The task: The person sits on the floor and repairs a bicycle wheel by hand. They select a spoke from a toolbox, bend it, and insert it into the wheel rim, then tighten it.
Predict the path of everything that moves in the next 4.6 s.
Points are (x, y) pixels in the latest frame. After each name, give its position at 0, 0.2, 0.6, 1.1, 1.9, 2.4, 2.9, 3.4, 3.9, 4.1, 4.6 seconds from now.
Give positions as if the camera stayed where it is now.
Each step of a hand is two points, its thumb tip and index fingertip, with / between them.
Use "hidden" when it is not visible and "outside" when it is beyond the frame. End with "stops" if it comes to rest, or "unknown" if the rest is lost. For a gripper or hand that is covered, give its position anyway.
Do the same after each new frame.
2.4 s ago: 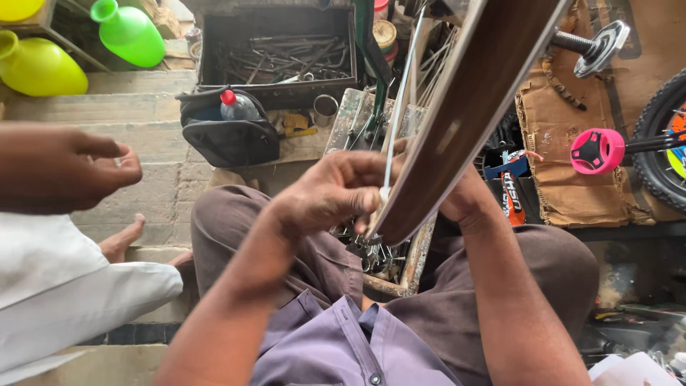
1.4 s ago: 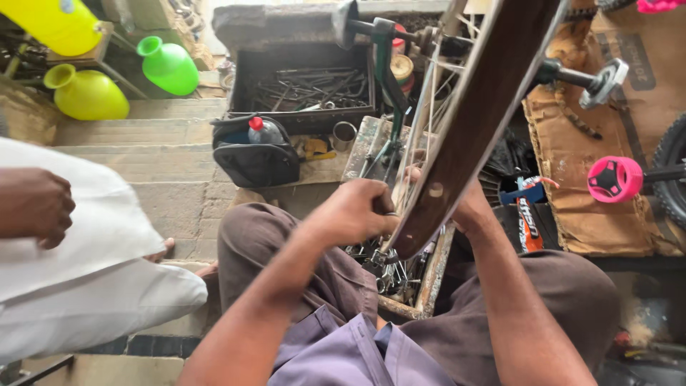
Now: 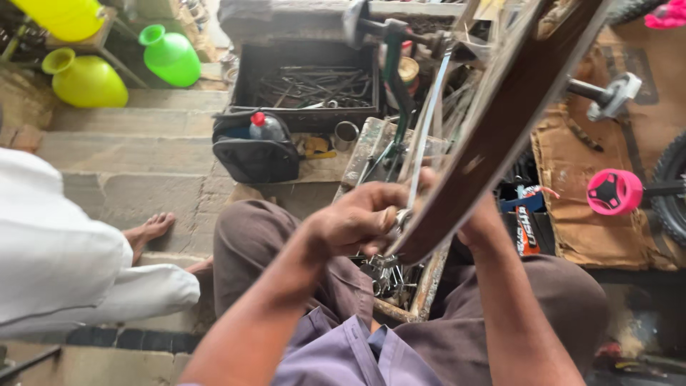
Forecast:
spoked bicycle wheel: (482, 118) (451, 119) (467, 115) (470, 125) (474, 111) (496, 107) (495, 121) (501, 117) (498, 117) (495, 114) (453, 129)
round metal spoke wrench: (401, 220) (395, 224) (386, 232) hidden hidden (418, 203) (398, 206) (406, 225) (421, 211) (428, 205) hidden
left hand: (395, 222)/(417, 219) (382, 225)/(380, 208) (395, 207)/(423, 187) (394, 227)/(392, 212) (402, 224)/(390, 212) (387, 201)/(440, 180) (414, 220)/(402, 200) (401, 227)/(420, 228) (422, 231)/(426, 189) (399, 203)/(451, 173) (391, 206)/(390, 194)
right hand: (426, 182)/(422, 175) (412, 181)/(414, 171) (424, 175)/(410, 173) (418, 175)/(413, 165) (424, 170)/(421, 157) (466, 176)/(437, 179) (415, 171)/(425, 140) (422, 190)/(418, 173) (437, 176)/(416, 158) (469, 183)/(422, 170) (418, 171)/(418, 160)

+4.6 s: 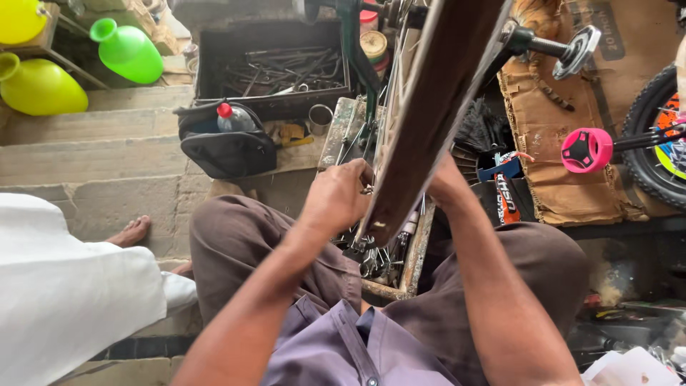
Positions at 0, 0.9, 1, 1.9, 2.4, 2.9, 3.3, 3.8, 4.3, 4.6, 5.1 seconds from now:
spoked bicycle wheel: (431, 107) (433, 100) (435, 95) (450, 83) (460, 81) (325, 88) (330, 85) (296, 90) (348, 114) (298, 93) (339, 88)
round metal spoke wrench: hidden hidden hidden (366, 197) (381, 225) (369, 224) (361, 224) (369, 226) (378, 227) (375, 224) (369, 219)
left hand: (373, 193)/(371, 181) (370, 186)/(363, 182) (372, 196)/(366, 184) (378, 217)/(372, 197) (355, 220)/(397, 215) (391, 204)/(361, 193) (355, 197)/(389, 185) (384, 215)/(367, 201) (357, 236)/(392, 221) (370, 218)/(349, 203) (363, 205)/(397, 173)
right hand: (398, 154)/(398, 143) (399, 157)/(397, 144) (400, 154)/(396, 146) (398, 160)/(395, 141) (402, 169)/(396, 164) (378, 144)/(394, 125) (403, 145)/(383, 161) (383, 159)/(398, 130) (398, 167)/(388, 156) (383, 159)/(389, 137) (415, 143)/(389, 149)

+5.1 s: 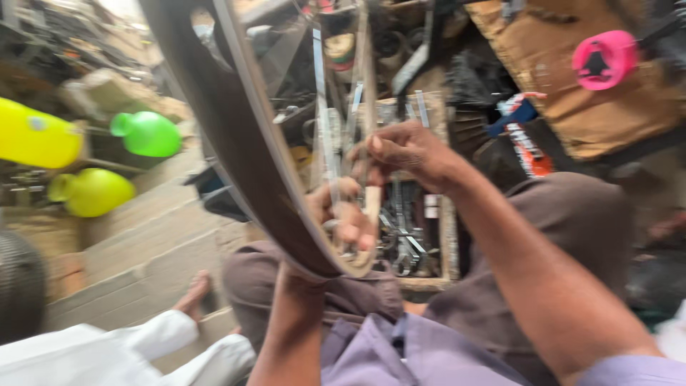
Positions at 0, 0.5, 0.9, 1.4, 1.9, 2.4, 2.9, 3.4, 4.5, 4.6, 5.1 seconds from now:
spoked bicycle wheel: (279, 123) (326, 118) (382, 99) (378, 92) (339, 109) (272, 117) (248, 90) (246, 92) (277, 129) (278, 128) (271, 108)
round metal spoke wrench: (343, 238) (356, 235) (364, 233) (357, 234) (348, 235) (339, 236) hidden hidden hidden hidden hidden
left hand: (331, 227)/(359, 182) (364, 202)/(365, 192) (348, 224)/(365, 211) (362, 220)/(359, 205) (352, 233)/(369, 212) (353, 237)/(361, 219) (324, 183)/(329, 166) (322, 175)/(333, 166) (328, 176)/(345, 170) (328, 179)/(345, 171) (332, 181)/(349, 172)
right hand: (375, 142)/(362, 153) (368, 143)/(369, 134) (386, 156)/(386, 146) (382, 155)/(383, 142) (376, 134)/(377, 152) (380, 156)/(379, 164) (353, 224)/(353, 201) (367, 186)/(374, 187) (425, 150)/(427, 147) (426, 151)/(427, 148) (424, 167)/(422, 162)

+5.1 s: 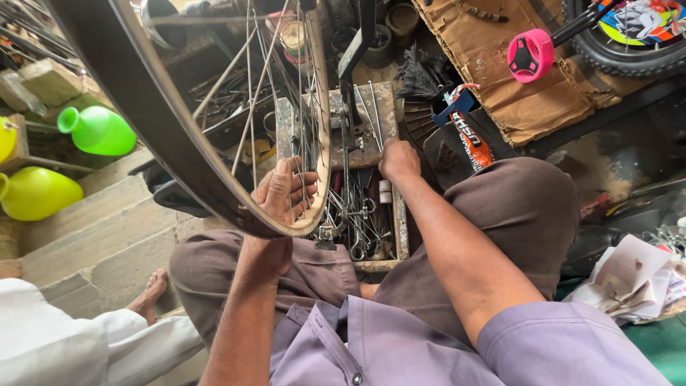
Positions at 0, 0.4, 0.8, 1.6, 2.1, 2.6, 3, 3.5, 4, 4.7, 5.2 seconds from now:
spoked bicycle wheel: (214, 102) (197, 84) (192, 85) (212, 100) (209, 104) (200, 107) (191, 75) (209, 62) (242, 44) (218, 67) (237, 54)
loose steel spoke: (368, 118) (370, 119) (370, 95) (401, 64) (388, 63) (383, 69) (410, 58) (435, 55) (417, 25) (395, 33) (386, 31)
left hand: (278, 170)/(301, 163) (237, 163)/(277, 162) (266, 171)/(288, 163) (283, 174)/(283, 154) (207, 181)/(218, 133) (240, 172)/(258, 151) (267, 189)/(299, 185) (34, 198)/(97, 137) (234, 180)/(65, 101) (139, 165)/(55, 90) (217, 167)/(55, 94)
right hand: (386, 160)/(384, 156) (389, 158)/(387, 146) (388, 144)/(389, 138) (377, 125)/(382, 113) (375, 131)/(384, 108) (372, 126)/(379, 111) (376, 105)/(383, 107) (437, 41)/(426, 45) (440, 6)/outside (420, 19)/(418, 17) (416, 19)/(412, 20)

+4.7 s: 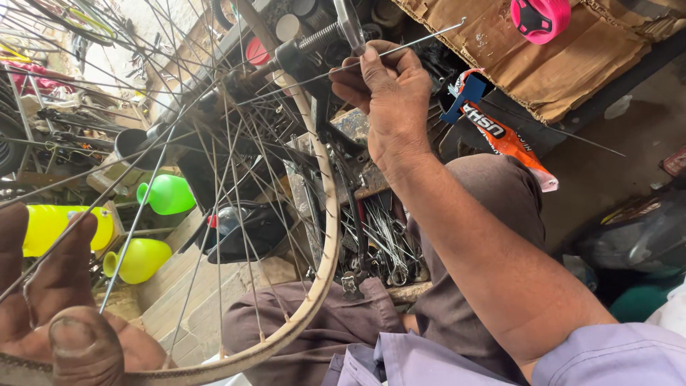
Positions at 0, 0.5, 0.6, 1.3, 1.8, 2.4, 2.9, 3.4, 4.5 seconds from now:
spoked bicycle wheel: (188, 150) (181, 154) (179, 159) (150, 170) (163, 169) (173, 157) (196, 194) (262, 173) (262, 173)
loose steel spoke: (354, 64) (346, 64) (349, 57) (329, 73) (321, 76) (307, 75) (363, 116) (422, 160) (265, 361)
left hand: (98, 287)/(38, 226) (126, 304)/outside (129, 300)/outside (135, 304)/outside (60, 358)/(40, 252) (69, 259)/(147, 183) (117, 253)/(157, 200) (347, 308)/(339, 289) (237, 365)/(244, 350)
right hand: (368, 51)/(367, 48) (365, 50)/(363, 51) (367, 46)/(365, 46) (347, 62)/(346, 64) (331, 70)/(332, 75) (370, 39)/(366, 45) (420, 35)/(410, 47) (428, 79)/(425, 92) (381, 147)/(373, 142)

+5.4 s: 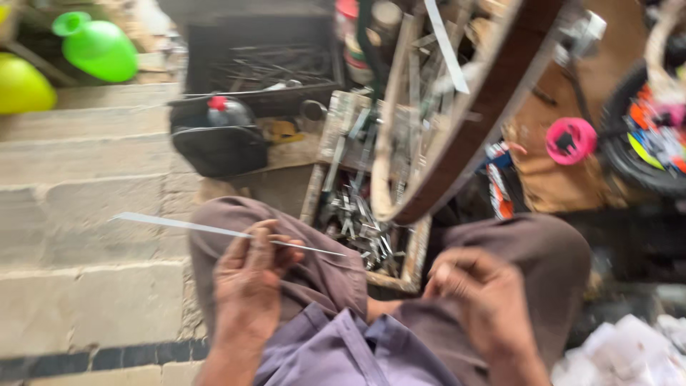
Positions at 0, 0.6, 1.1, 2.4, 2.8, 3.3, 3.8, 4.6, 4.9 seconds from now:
loose steel spoke: (236, 234) (248, 260) (242, 262) (242, 258) (260, 266) (263, 273) (264, 267) (249, 271) (248, 297)
left hand: (262, 235)/(274, 225) (269, 264)/(284, 251) (270, 265)/(283, 253) (281, 272)/(293, 258) (218, 256)/(221, 232) (153, 242)/(175, 240) (155, 243)/(180, 240) (127, 250)/(149, 235) (128, 249)/(145, 242)
right hand: (444, 266)/(440, 258) (375, 292)/(367, 280) (369, 288)/(364, 275) (363, 287)/(353, 266) (366, 294)/(364, 293) (365, 297)/(375, 290) (377, 283)/(374, 294) (365, 304)/(363, 316) (339, 352)/(341, 360)

